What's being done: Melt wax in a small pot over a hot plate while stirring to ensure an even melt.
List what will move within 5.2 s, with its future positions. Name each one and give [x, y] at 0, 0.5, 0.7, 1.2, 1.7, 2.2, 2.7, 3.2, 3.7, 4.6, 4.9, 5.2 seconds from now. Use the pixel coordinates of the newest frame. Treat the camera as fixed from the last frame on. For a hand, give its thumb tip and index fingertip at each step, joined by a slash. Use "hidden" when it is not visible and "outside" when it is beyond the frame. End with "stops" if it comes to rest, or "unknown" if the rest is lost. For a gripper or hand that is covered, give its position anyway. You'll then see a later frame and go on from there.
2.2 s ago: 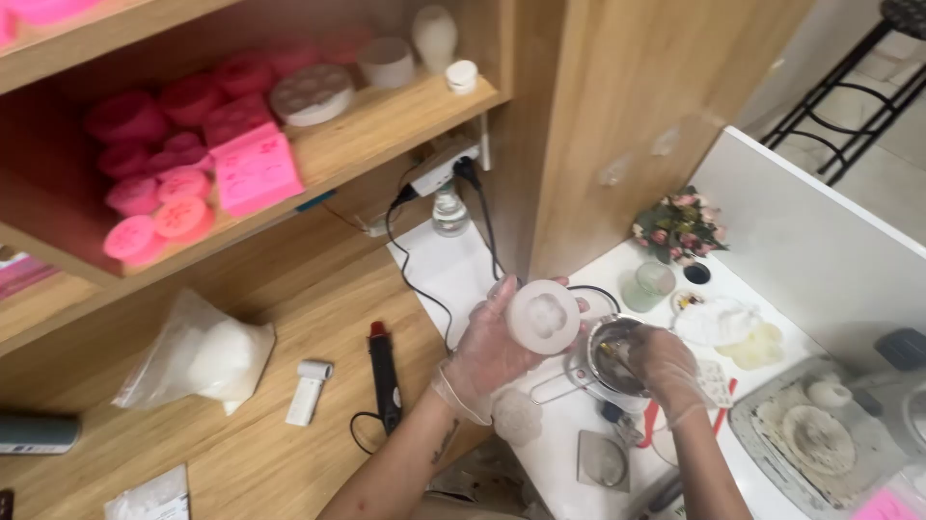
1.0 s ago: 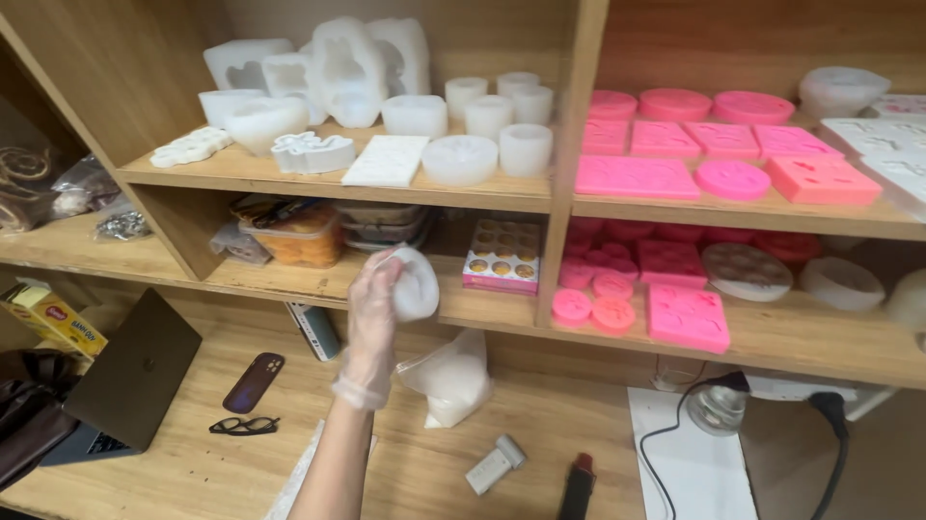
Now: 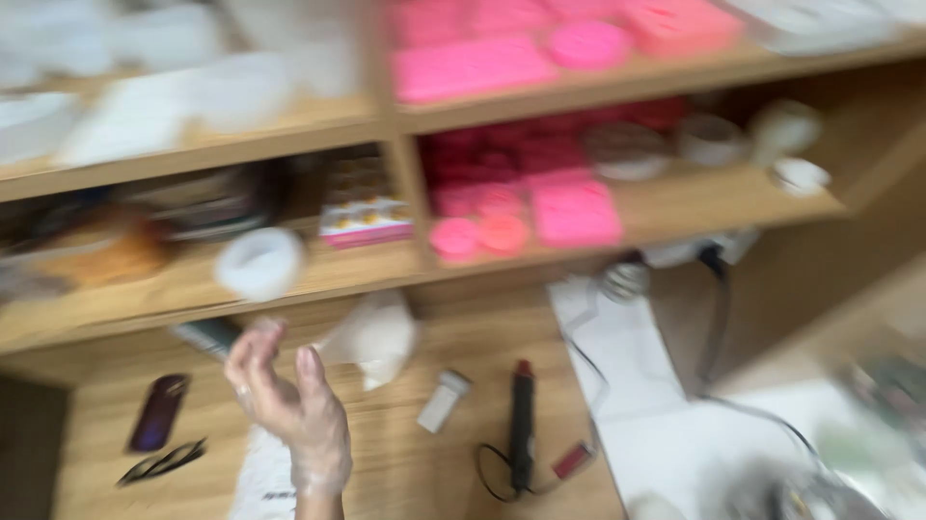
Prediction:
thin metal stirring spoon: hidden [806, 505] [818, 515] [860, 508] [875, 503] [865, 513] [858, 510] [859, 498] [877, 499] [833, 482] [812, 481] [815, 490]
left hand: [312, 344]/[283, 326] [594, 416]/[602, 396] [661, 462]/[671, 451] outside/[739, 508] [750, 519]/[749, 467] [721, 486]/[736, 453] [722, 483]/[737, 452] stops
right hand: [871, 493]/[885, 477] outside outside outside/[888, 514] outside/[914, 516] outside [890, 519]/[886, 516] [885, 501]/[875, 497] [914, 508]/[894, 507] [870, 480]/[852, 482] [864, 476]/[844, 481] [850, 472]/[839, 479]

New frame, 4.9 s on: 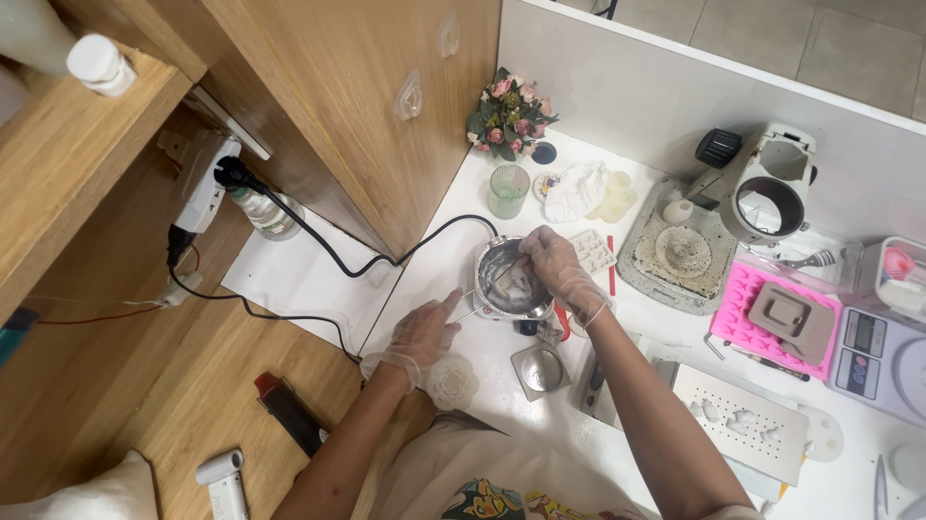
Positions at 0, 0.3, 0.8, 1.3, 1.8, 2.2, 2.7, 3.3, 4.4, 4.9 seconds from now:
thin metal stirring spoon: [508, 269] [511, 275] [531, 273] [530, 279] [533, 272] [535, 265] [536, 266] [543, 248] [546, 250] [550, 280]
right hand: [528, 238]/[523, 250] [518, 243]/[519, 252] [542, 265]/[535, 269] [547, 283]/[544, 282] [544, 269]/[547, 271] [541, 269]/[543, 264] [541, 273]/[545, 272] [547, 252]/[555, 252] [548, 262]/[550, 259] [565, 277]/[559, 271]

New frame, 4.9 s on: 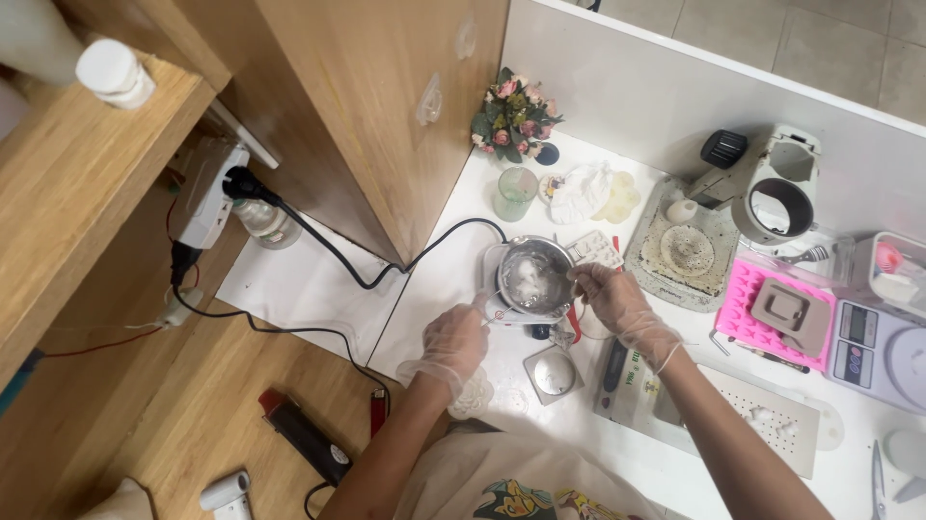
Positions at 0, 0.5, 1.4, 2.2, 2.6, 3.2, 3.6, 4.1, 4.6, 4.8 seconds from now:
thin metal stirring spoon: [564, 283] [546, 275] [540, 271] [531, 267] stops
right hand: [580, 279]/[573, 273] [564, 283]/[556, 272] [555, 267]/[547, 265] [555, 266]/[550, 266] [552, 270]/[549, 267] [553, 265]/[544, 262] [543, 257]/[536, 261] [536, 272]/[532, 275] [544, 257]/[539, 261] [540, 274]/[536, 276]

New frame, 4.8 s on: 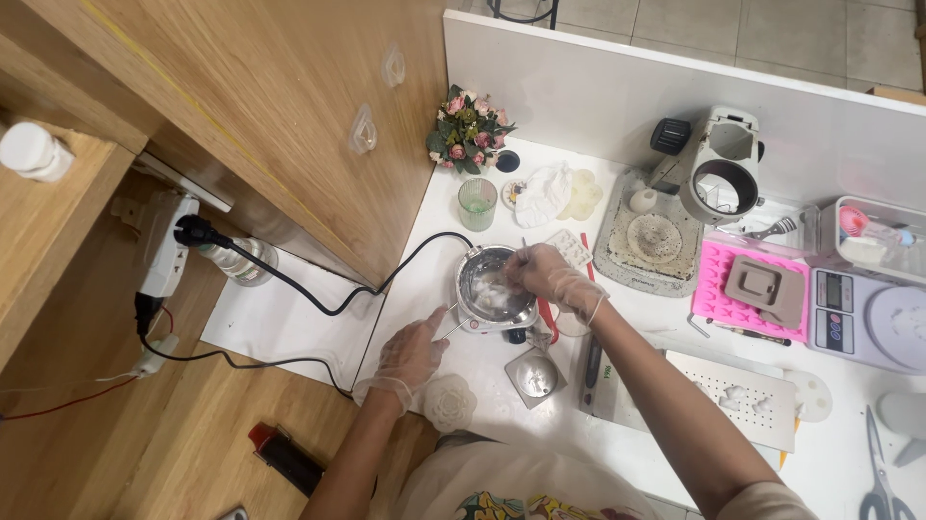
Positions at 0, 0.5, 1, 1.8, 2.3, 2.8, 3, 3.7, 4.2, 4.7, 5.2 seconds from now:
thin metal stirring spoon: [499, 270] [508, 259] [523, 280] [513, 279] [512, 281] [517, 285] [526, 284] [533, 276] [521, 264] [526, 266] [516, 257]
left hand: [446, 344]/[440, 308] [444, 344]/[437, 309] [456, 352]/[442, 318] [464, 357]/[448, 323] [491, 363]/[475, 380] [514, 367]/[501, 388] stops
right hand: [508, 278]/[506, 280] [524, 261]/[518, 260] [544, 287]/[536, 281] [524, 275]/[521, 275] [519, 295]/[527, 283] [531, 297]/[529, 292] [540, 304]/[539, 289] [549, 253]/[546, 264] [533, 243]/[528, 245] [538, 247]/[542, 253] [527, 237]/[528, 244]

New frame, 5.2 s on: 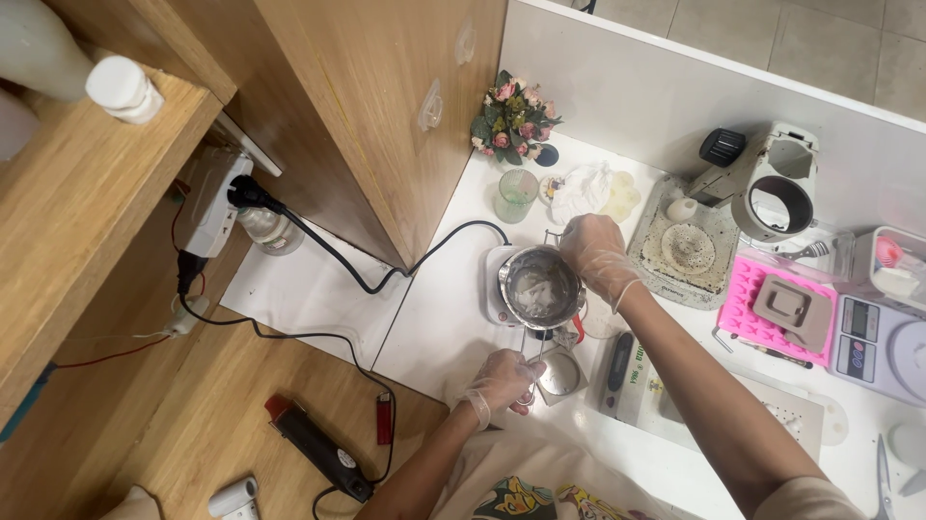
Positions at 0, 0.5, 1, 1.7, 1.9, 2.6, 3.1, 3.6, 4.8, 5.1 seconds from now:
thin metal stirring spoon: [557, 251] [563, 256] [552, 250] [557, 299] [558, 280] [552, 286] [553, 297] [563, 296] [558, 283] [565, 279]
left hand: [544, 364]/[533, 381] [544, 361]/[532, 382] [541, 361]/[530, 379] [510, 350]/[487, 328] [503, 348]/[482, 319] [481, 347]/[469, 315] [481, 348]/[469, 316] [480, 350]/[469, 318] [480, 350]/[466, 318] [477, 349]/[460, 315]
right hand: [571, 232]/[570, 239] [575, 239]/[582, 251] [566, 228]/[565, 234] [576, 297]/[576, 292] [576, 289]/[571, 282] [581, 289]/[572, 295] [586, 298]/[581, 304] [590, 296]/[587, 301] [583, 289]/[577, 287] [583, 288]/[580, 279]

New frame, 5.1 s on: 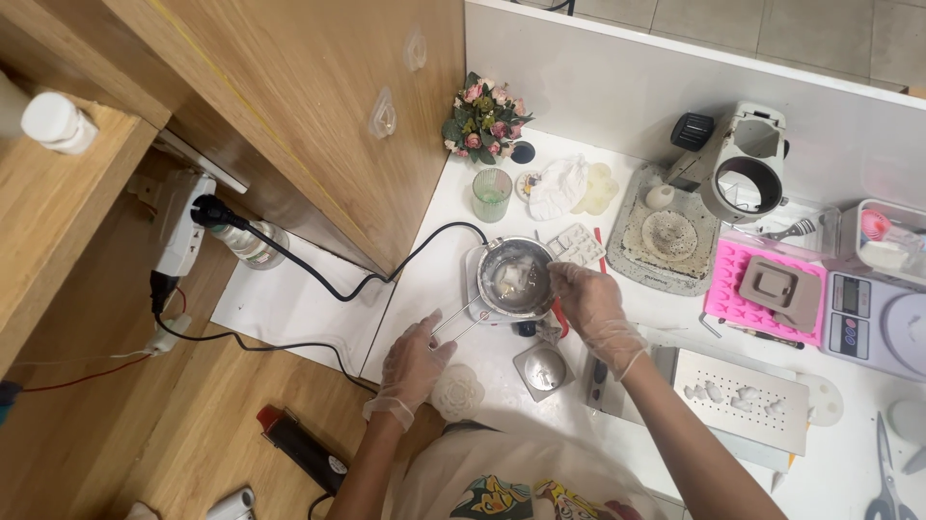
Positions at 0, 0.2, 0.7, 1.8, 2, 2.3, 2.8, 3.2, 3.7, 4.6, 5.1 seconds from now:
thin metal stirring spoon: [537, 270] [519, 279] [513, 276] [505, 272] [511, 277] [505, 277] [544, 287] [528, 259] [517, 277] [520, 261] [512, 289]
right hand: [554, 278]/[552, 269] [541, 288]/[537, 278] [524, 284]/[519, 274] [526, 266]/[518, 271] [527, 267]/[522, 271] [521, 270]/[517, 273] [553, 277]/[549, 277] [535, 271]/[531, 263] [523, 278]/[525, 276] [532, 266]/[533, 262] [524, 292]/[525, 288]

